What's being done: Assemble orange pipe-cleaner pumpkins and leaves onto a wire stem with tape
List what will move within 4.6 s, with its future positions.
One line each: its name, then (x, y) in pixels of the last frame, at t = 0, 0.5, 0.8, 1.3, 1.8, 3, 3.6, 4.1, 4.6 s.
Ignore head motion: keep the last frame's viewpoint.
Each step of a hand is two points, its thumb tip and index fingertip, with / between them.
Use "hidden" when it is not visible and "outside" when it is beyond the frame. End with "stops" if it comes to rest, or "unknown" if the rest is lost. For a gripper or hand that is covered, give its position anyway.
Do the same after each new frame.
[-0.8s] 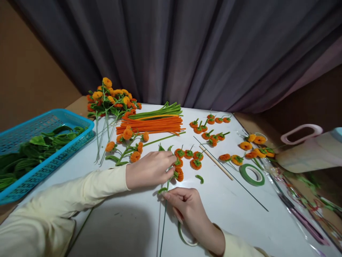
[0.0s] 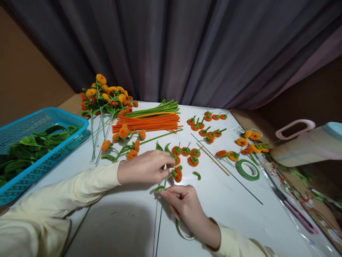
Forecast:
wire stem with orange pumpkins and leaves: (165, 183) (163, 188) (164, 189) (164, 186) (165, 182) (164, 183) (165, 184) (165, 186) (172, 196)
thin roll of green floral tape: (185, 227) (185, 227) (185, 227) (185, 227) (185, 227) (185, 227) (185, 227) (185, 227) (187, 239)
left hand: (170, 168)/(171, 173) (173, 175)/(171, 174) (167, 179)/(176, 179) (170, 171)/(180, 169) (164, 184)/(157, 192) (170, 188)/(163, 189) (169, 192)/(161, 193) (171, 198)/(161, 207) (173, 203)/(174, 201)
right hand: (160, 189)/(161, 204) (161, 189)/(163, 206) (161, 189)/(168, 208) (161, 189)/(166, 209) (162, 189)/(162, 206) (161, 191)/(158, 203) (162, 195)/(155, 207) (161, 202)/(153, 211) (166, 211)/(179, 245)

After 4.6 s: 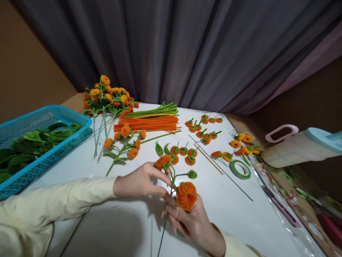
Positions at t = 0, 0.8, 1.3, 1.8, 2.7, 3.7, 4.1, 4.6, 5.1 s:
wire stem with orange pumpkins and leaves: (172, 189) (167, 186) (169, 188) (171, 187) (168, 184) (166, 185) (166, 182) stops
thin roll of green floral tape: (184, 227) hidden hidden hidden (185, 225) (174, 213) stops
left hand: (173, 195)/(173, 194) (172, 186)/(166, 192) (173, 191)/(167, 205) (171, 180)/(171, 189) (165, 174)/(168, 182) (168, 193)/(166, 195) (168, 193)/(168, 197) (166, 192)/(165, 196) (165, 191)/(165, 196)
right hand: (166, 202)/(177, 233) (164, 198)/(164, 219) (167, 201)/(166, 223) (167, 195)/(174, 221) (163, 195)/(169, 216) (160, 201)/(161, 217) (213, 162)/(208, 147) (194, 143)/(189, 137) (184, 145)/(182, 148)

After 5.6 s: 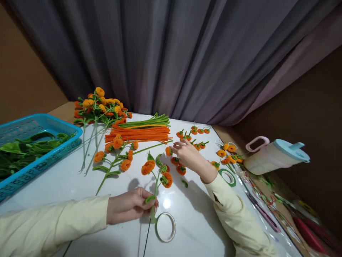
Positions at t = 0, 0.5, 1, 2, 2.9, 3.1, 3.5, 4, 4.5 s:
thin roll of green floral tape: (166, 227) (166, 227) (166, 227) (166, 227) (166, 227) (166, 227) (163, 225) (170, 220) (171, 221)
orange pipe-cleaner pumpkin: (169, 151) (277, 114) (302, 135) (165, 191) (161, 191) (161, 190) (161, 187) (162, 185) (161, 189)
left hand: (157, 204)/(155, 207) (156, 203)/(153, 205) (159, 202)/(156, 205) (157, 201)/(157, 205) (158, 204)/(161, 203) (157, 204)/(157, 205) (158, 201)/(159, 204) (157, 200)/(161, 200) (155, 201)/(154, 196)
right hand: (178, 151)/(172, 150) (264, 121)/(274, 108) (292, 143)/(296, 134) (173, 196)/(163, 180) (168, 196)/(157, 181) (169, 194)/(164, 182) (143, 225)/(158, 215) (154, 203)/(152, 215) (155, 206)/(158, 223)

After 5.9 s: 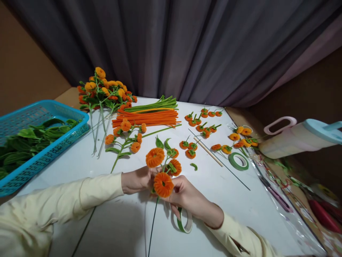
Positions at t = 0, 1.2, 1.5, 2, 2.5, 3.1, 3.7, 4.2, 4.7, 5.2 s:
wire stem with orange pumpkins and leaves: (162, 178) (168, 174) (168, 175) (165, 175) (165, 179) (168, 181) (172, 183) (166, 179) (168, 183) (167, 183)
thin roll of green floral tape: (184, 219) (173, 223) (174, 220) (174, 220) (174, 220) (174, 220) (179, 221) (176, 217) (177, 224) (177, 227)
orange pipe-cleaner pumpkin: (164, 185) (165, 179) (161, 171) (157, 168) (154, 172) (158, 178) (175, 178) (174, 175) (177, 189) (172, 183)
left hand: (164, 194)/(161, 187) (163, 197)/(168, 187) (166, 190)/(171, 177) (172, 175)/(159, 178) (169, 185)/(164, 184) (169, 193)/(168, 192) (157, 173)/(155, 171) (170, 185)/(163, 194) (170, 190)/(165, 197) (168, 189)/(163, 198)
right hand: (158, 196)/(156, 203) (165, 195)/(164, 198) (163, 186)/(168, 192) (160, 186)/(165, 194) (162, 194)/(163, 198) (159, 203)/(153, 196) (166, 194)/(162, 209) (162, 193)/(158, 207) (161, 201)/(159, 208) (164, 199)/(160, 201)

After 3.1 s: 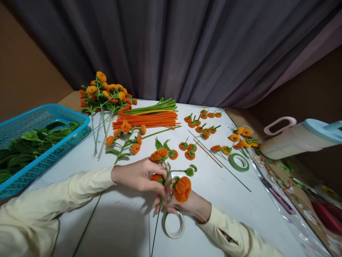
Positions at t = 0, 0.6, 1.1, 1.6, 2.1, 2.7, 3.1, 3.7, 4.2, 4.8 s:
wire stem with orange pumpkins and leaves: (167, 182) (170, 184) (164, 180) (166, 184) (165, 184) (165, 179) (166, 180) (164, 179) (164, 178) (161, 176)
orange pipe-cleaner pumpkin: (157, 178) (173, 179) (173, 175) (175, 190) (170, 184) (162, 179) (159, 172) (170, 191) (164, 185) (162, 185)
left hand: (167, 193)/(166, 193) (156, 174)/(154, 172) (168, 185)/(162, 194) (168, 191)/(164, 198) (167, 190)/(162, 200) (162, 185)/(166, 186) (163, 171)/(166, 171) (162, 188)/(179, 186) (156, 180)/(172, 169) (170, 154)/(154, 163)
right hand: (157, 204)/(152, 197) (164, 195)/(161, 210) (160, 194)/(156, 208) (160, 202)/(157, 209) (162, 199)/(158, 202) (162, 198)/(160, 205) (159, 187)/(160, 199) (163, 193)/(160, 202) (159, 192)/(157, 203) (158, 193)/(157, 205)

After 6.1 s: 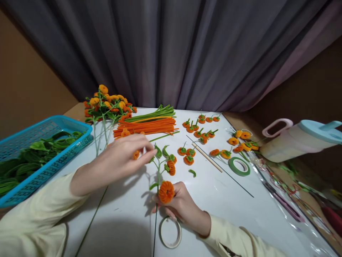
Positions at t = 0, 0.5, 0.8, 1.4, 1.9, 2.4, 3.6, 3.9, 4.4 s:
wire stem with orange pumpkins and leaves: (159, 181) (159, 178) (159, 177) (158, 178) (156, 181) (158, 181) (164, 187) (160, 185) (163, 189)
orange pipe-cleaner pumpkin: (166, 192) (164, 190) (165, 190) (166, 189) (164, 190) (165, 192) (158, 208) (147, 183) (156, 169)
left hand: (156, 156)/(154, 159) (155, 197)/(158, 187) (155, 193)/(161, 183) (158, 191)/(161, 194) (158, 193)/(156, 195) (159, 193)/(162, 193) (160, 203)/(165, 199) (160, 193)/(159, 201) (167, 201)/(168, 202)

